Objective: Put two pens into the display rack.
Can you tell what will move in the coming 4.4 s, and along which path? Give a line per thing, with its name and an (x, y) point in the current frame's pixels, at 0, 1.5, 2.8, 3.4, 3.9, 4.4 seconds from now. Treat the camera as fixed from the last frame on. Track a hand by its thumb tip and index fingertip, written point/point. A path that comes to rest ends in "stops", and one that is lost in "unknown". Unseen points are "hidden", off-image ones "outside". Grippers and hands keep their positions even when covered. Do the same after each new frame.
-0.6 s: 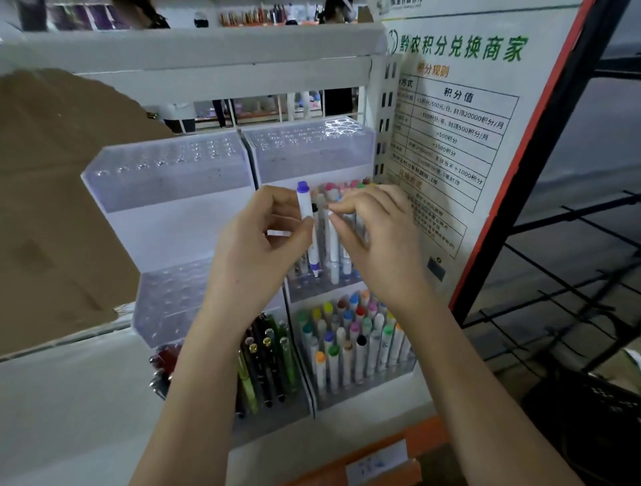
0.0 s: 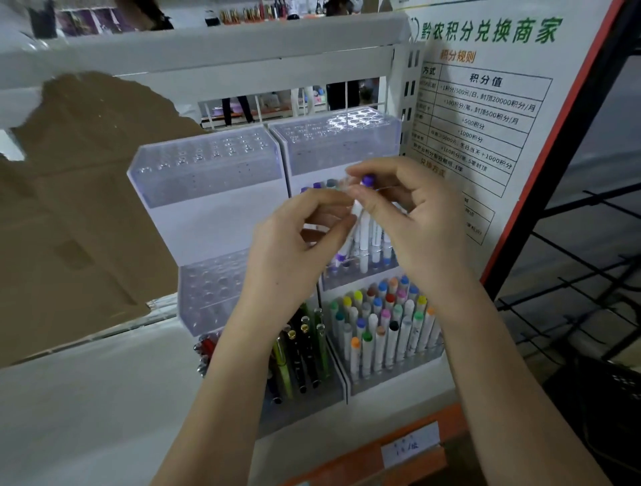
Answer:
white marker with purple cap: (354, 220) (348, 239) hidden hidden hidden hidden
left hand: (348, 217)/(357, 200) (307, 250)/(311, 250) outside outside outside outside
right hand: (352, 185)/(349, 166) (335, 197)/(342, 194) outside outside outside outside

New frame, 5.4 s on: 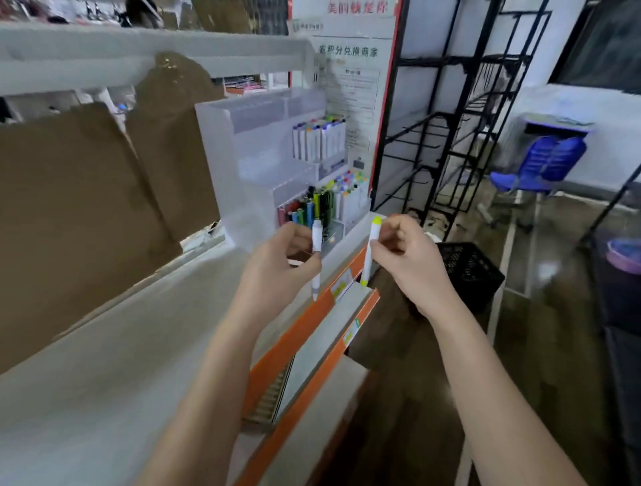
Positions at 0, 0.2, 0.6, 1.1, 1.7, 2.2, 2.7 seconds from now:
white marker with yellow cap: (371, 252) (377, 200) (368, 146) (339, 118) (329, 145) stops
white marker with gray cap: (317, 259) (337, 200) (337, 143) (325, 123) (328, 119) (334, 115) (335, 141)
left hand: (319, 254)/(319, 243) (338, 202)/(340, 191) (335, 145)/(336, 137) (315, 130)/(318, 120) (318, 127)/(320, 116) (311, 136)/(315, 130) (295, 151)/(291, 153)
right hand: (367, 239)/(372, 234) (375, 189)/(380, 181) (368, 139)/(374, 123) (335, 115)/(339, 96) (324, 124)/(319, 126) (326, 109)/(328, 96) (313, 129)/(316, 130)

